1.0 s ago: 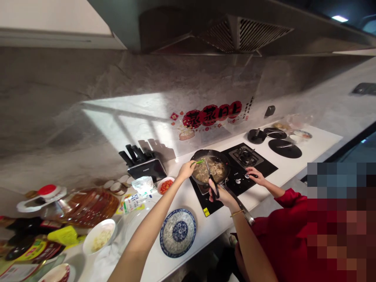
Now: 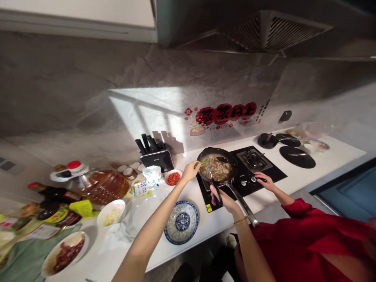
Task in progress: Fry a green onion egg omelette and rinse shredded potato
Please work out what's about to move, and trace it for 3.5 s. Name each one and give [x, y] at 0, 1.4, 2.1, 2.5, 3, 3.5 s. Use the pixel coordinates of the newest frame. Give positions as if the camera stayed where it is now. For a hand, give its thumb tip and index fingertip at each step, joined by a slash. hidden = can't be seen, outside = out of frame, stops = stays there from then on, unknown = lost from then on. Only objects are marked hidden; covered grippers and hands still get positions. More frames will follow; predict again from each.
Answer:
black-handled scissors: [213, 184] [224, 174] [159, 256] outside [78, 281] hidden
green onion stalks: [203, 162] [203, 156] [102, 266] [80, 280] hidden hidden
left hand: [200, 164]/[201, 166] [204, 159]/[205, 161] outside/[107, 265] outside outside unknown
right hand: [258, 180]/[256, 177] [238, 176]/[237, 182] [161, 275]/[169, 272] outside outside/[88, 276] outside

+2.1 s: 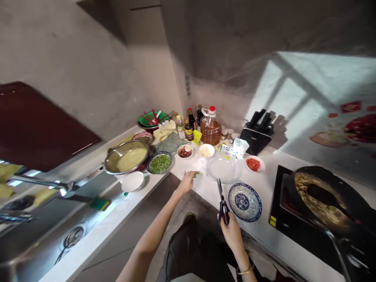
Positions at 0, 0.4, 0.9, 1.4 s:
black-handled scissors: [223, 204] [191, 184] [180, 168] hidden
green onion stalks: [194, 173] [184, 169] hidden hidden
left hand: [188, 182]/[195, 175] [175, 175]/[179, 164] [129, 196]/[136, 190] [92, 219]/[98, 214]
right hand: [220, 216]/[223, 219] [189, 194]/[193, 196] [180, 170]/[183, 170] [155, 169]/[160, 169]

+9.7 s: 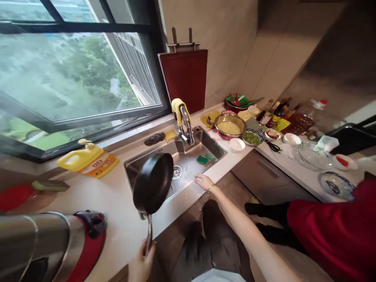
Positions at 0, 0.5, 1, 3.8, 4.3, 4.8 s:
black frying pan with steel handle: [153, 183] [221, 210] hidden outside outside outside
left hand: [155, 241]/[155, 240] outside unknown
right hand: [200, 180]/[197, 176] [259, 266]/[255, 258] outside outside outside outside

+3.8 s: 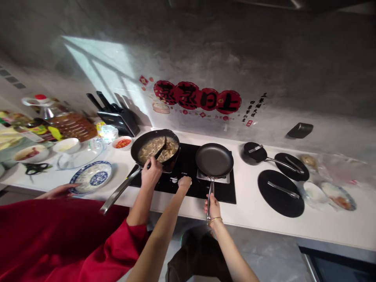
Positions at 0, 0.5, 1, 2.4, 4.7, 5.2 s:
right hand: [211, 191]/[207, 197] [212, 190]/[208, 195] [219, 200]/[212, 203] [223, 251]/[216, 249] [231, 267]/[229, 264] outside/[266, 279]

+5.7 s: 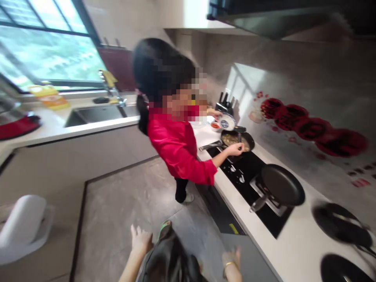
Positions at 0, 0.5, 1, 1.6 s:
white paper towel: hidden hidden [163, 108] [173, 104]
left hand: [163, 227]/[161, 237] [99, 190]/[107, 190] [123, 133]/[129, 132] [137, 114]/[140, 117]
right hand: [210, 244]/[211, 248] [134, 190]/[138, 186] [148, 132]/[151, 131] [177, 114]/[178, 114]

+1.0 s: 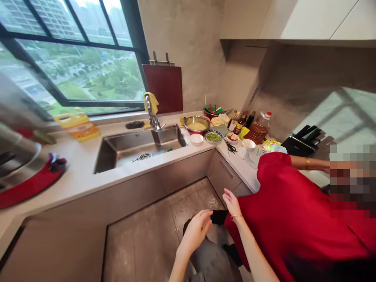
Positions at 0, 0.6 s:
white paper towel: [241, 153] [239, 138]
left hand: [210, 220]/[214, 212] [196, 155]/[198, 157]
right hand: [224, 194]/[224, 188] [236, 147]/[236, 147]

